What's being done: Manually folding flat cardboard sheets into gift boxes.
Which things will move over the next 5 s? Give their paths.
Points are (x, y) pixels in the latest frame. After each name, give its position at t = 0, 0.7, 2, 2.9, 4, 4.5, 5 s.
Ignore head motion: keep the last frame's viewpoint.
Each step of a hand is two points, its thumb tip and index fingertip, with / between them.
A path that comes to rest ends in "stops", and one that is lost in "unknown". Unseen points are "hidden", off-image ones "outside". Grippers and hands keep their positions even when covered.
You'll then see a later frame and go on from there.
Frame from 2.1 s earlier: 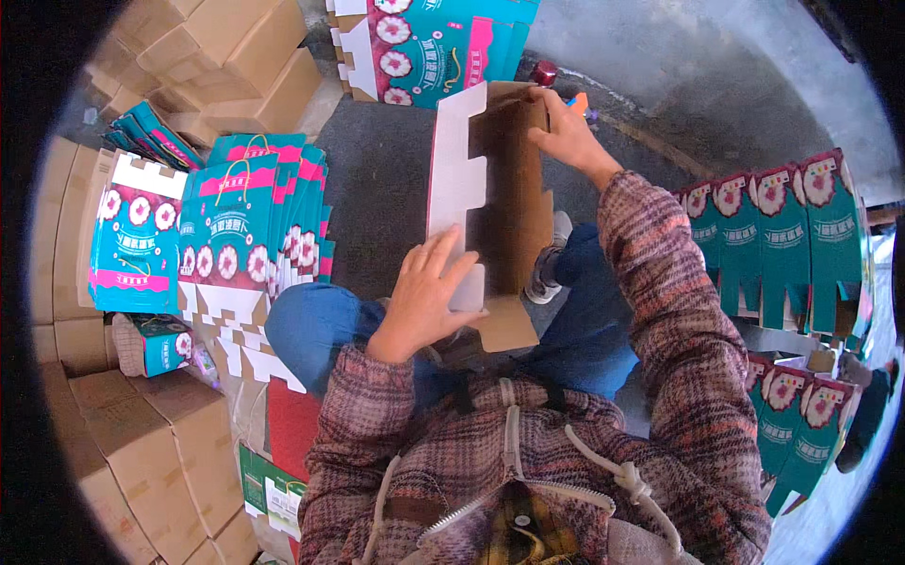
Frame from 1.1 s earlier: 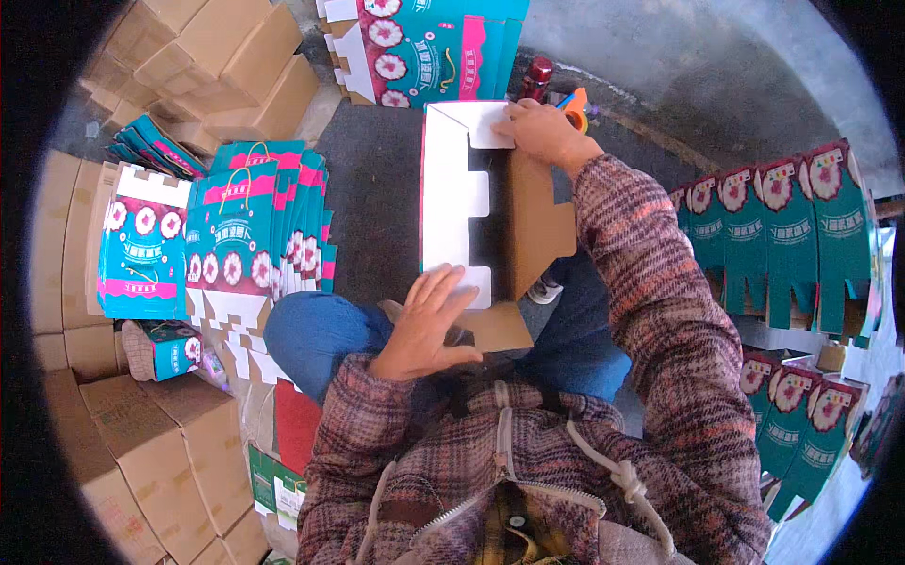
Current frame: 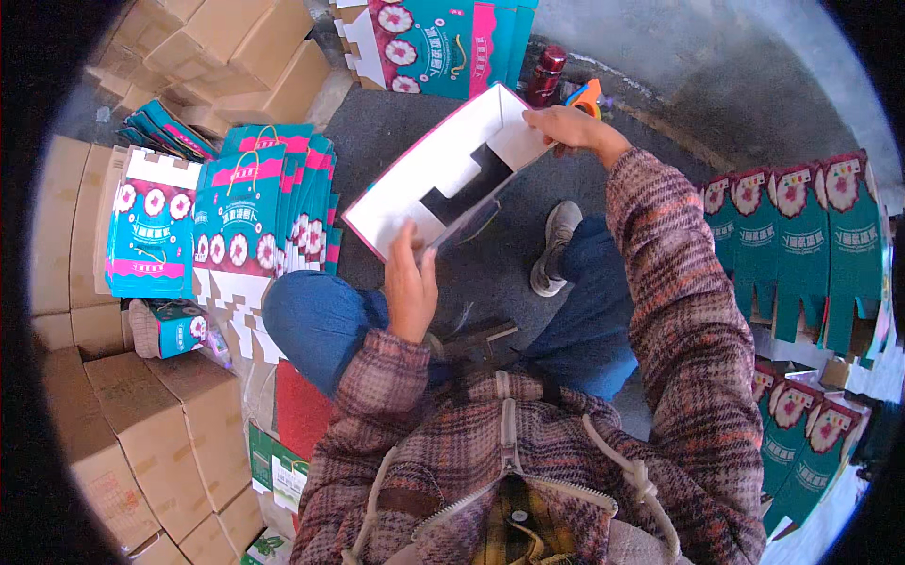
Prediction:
teal and pink cardboard gift box: (447, 172) (437, 170) (433, 178) (444, 146) (469, 176) (485, 183) (492, 187)
left hand: (432, 246)/(418, 222) (430, 231)/(406, 200) (415, 216)/(379, 195) (337, 203)/(346, 178) (375, 194)/(368, 182) (443, 205)/(420, 198) (390, 213)/(394, 215)
right hand: (521, 109)/(536, 127) (512, 173)/(482, 138) (501, 147)/(489, 119) (561, 88)/(543, 102) (512, 143)/(520, 122) (518, 138)/(525, 122) (543, 137)/(551, 116)

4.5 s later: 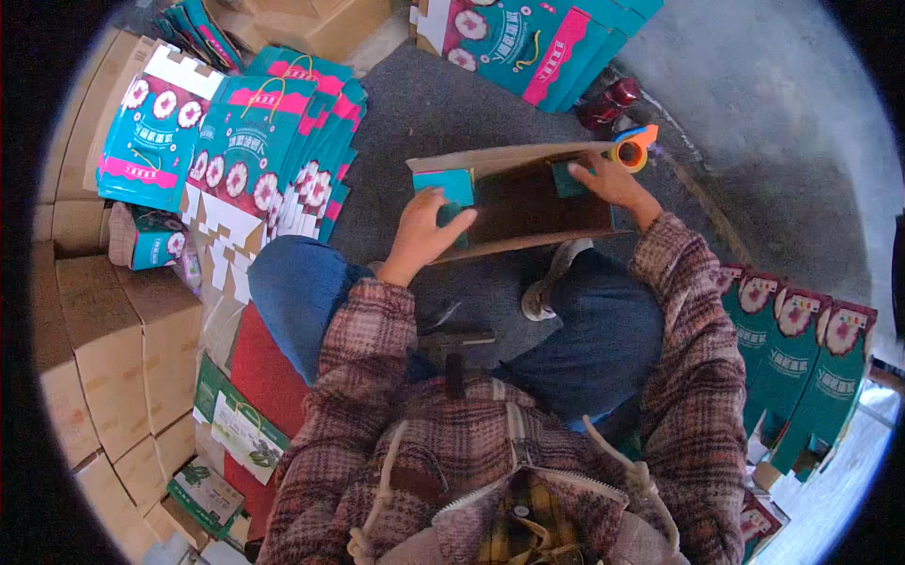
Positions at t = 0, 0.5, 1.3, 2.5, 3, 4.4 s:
teal and pink cardboard gift box: (520, 201) (527, 209) (516, 205) (516, 199) (523, 198) (534, 223)
stack of flat teal box sheets: hidden hidden hidden (131, 188) (131, 188) (223, 155)
left hand: (472, 213)/(449, 194) (414, 204)/(416, 204) (450, 221)/(431, 193) (457, 217)/(447, 199) (422, 207)/(388, 172) (194, 225)/(208, 220)
right hand: (569, 166)/(580, 149) (595, 176)/(608, 153) (579, 195)/(592, 163) (576, 204)/(609, 162) (579, 203)/(612, 164) (596, 218)/(622, 174)

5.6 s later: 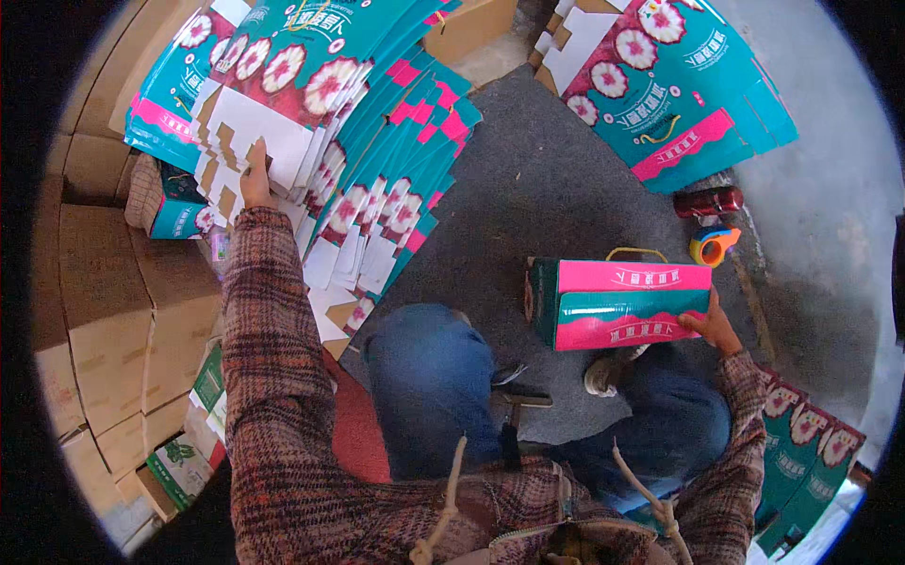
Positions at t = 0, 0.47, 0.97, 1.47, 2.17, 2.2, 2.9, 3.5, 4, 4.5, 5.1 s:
teal and pink cardboard gift box: (622, 301) (682, 389) (718, 363) (742, 372) (729, 385) (736, 389) (747, 512) stops
teal and pink cardboard gift box: (290, 64) (290, 64) (290, 64) (290, 64) (290, 64) (290, 64) (290, 64) (285, 57) (295, 69) (574, 359) (673, 419)
stack of flat teal box sheets: (290, 92) (274, 110) stops
left hand: (260, 135)/(264, 138) (556, 272)/(531, 194) (577, 288)/(565, 270) (637, 366)/(629, 340) (650, 360)/(648, 346) (658, 357)/(656, 343) (330, 249)/(337, 224) (299, 132)/(287, 108) (356, 151)/(357, 140) (469, 462)/(491, 430) (455, 402)/(494, 359)
right hand: (683, 316)/(706, 278) (673, 301)/(696, 266) (673, 312)/(700, 290) (672, 413)/(693, 409) (673, 400)/(664, 397) (677, 400)/(667, 394) (704, 372)/(701, 360) (692, 383)/(701, 359) (672, 373)/(679, 345) (512, 317)/(497, 302) (790, 401)/(781, 380)

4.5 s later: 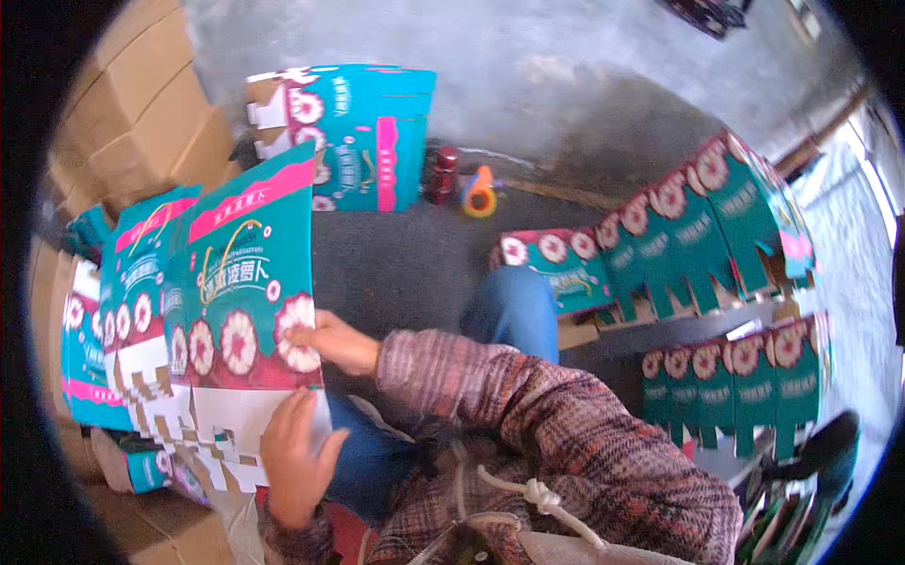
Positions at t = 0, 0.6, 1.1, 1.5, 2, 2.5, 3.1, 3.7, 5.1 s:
teal and pink cardboard gift box: (247, 304) (405, 269) (390, 259) (419, 324) (417, 296) (413, 313) (418, 315) (419, 301) (374, 295)
left hand: (328, 430)/(306, 391) (301, 401)/(284, 355) (358, 310)/(354, 292) (411, 350)/(393, 324) (385, 390)/(382, 353) (408, 403)/(403, 356) (443, 415)/(421, 373) (477, 389)/(458, 353) (380, 351)/(354, 329)
right hand: (284, 332)/(278, 332) (536, 204)/(515, 205) (460, 211)/(419, 225) (414, 314)/(408, 292) (432, 215)/(427, 197) (409, 219)/(398, 194) (407, 238)/(410, 233) (421, 248)/(423, 238) (422, 302)/(394, 277)

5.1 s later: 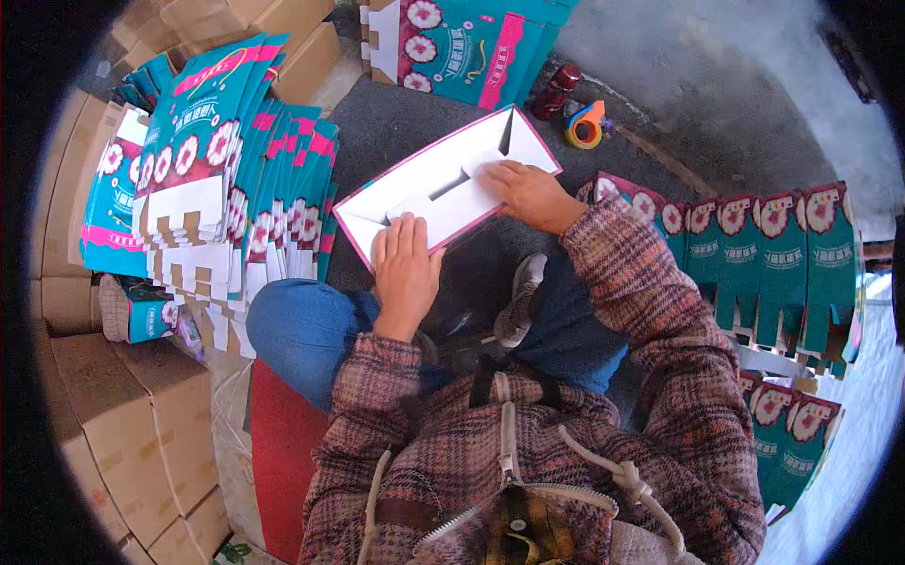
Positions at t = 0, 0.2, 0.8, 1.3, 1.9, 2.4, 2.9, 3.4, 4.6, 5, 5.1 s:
teal and pink cardboard gift box: (447, 188) (447, 189) (442, 195) (487, 230) (484, 171) (487, 197) (492, 214) (503, 217) (495, 225) (499, 221) (491, 220)
left hand: (439, 247)/(418, 215) (440, 249)/(420, 220) (306, 212)/(327, 210) (366, 233)/(381, 238) (363, 213)/(377, 213) (395, 225)/(381, 205) (457, 241)/(427, 222) (448, 238)/(424, 227) (438, 255)/(417, 231) (424, 232)/(415, 236) (411, 229)/(405, 239)
right hand: (502, 209)/(482, 172) (500, 212)/(482, 177) (540, 122)/(525, 149) (565, 141)/(541, 170) (593, 132)/(560, 143) (564, 161)/(558, 168) (539, 199)/(548, 180) (560, 170)/(563, 166) (559, 182)/(572, 179) (565, 218)/(567, 183) (554, 191)/(573, 161)

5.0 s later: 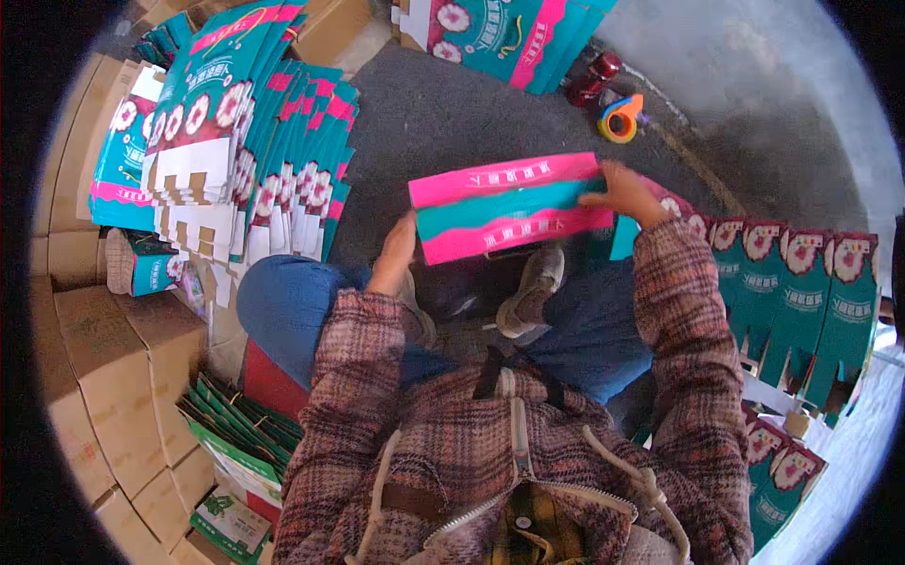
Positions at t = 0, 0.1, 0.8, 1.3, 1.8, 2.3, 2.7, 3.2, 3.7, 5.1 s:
teal and pink cardboard gift box: (509, 208) (501, 206) (659, 168) (675, 226) (695, 244) (697, 237) (687, 246) (677, 240) stops
left hand: (428, 211)/(420, 213) (413, 207)/(408, 215) (583, 206)/(573, 162) (597, 262)/(602, 248) (563, 238)/(570, 220) (425, 220)/(427, 191) (427, 225)/(425, 195) (415, 228)/(411, 197) (350, 168)/(346, 136) (196, 136)/(198, 129)
right hand: (580, 213)/(588, 176) (572, 182)/(597, 153) (715, 237)/(736, 218) (683, 306)/(705, 305) (688, 263)/(706, 249) (639, 166)/(652, 142) (648, 176)/(656, 153) (584, 205)/(555, 209) (540, 205)/(542, 168) (552, 216)/(555, 188)

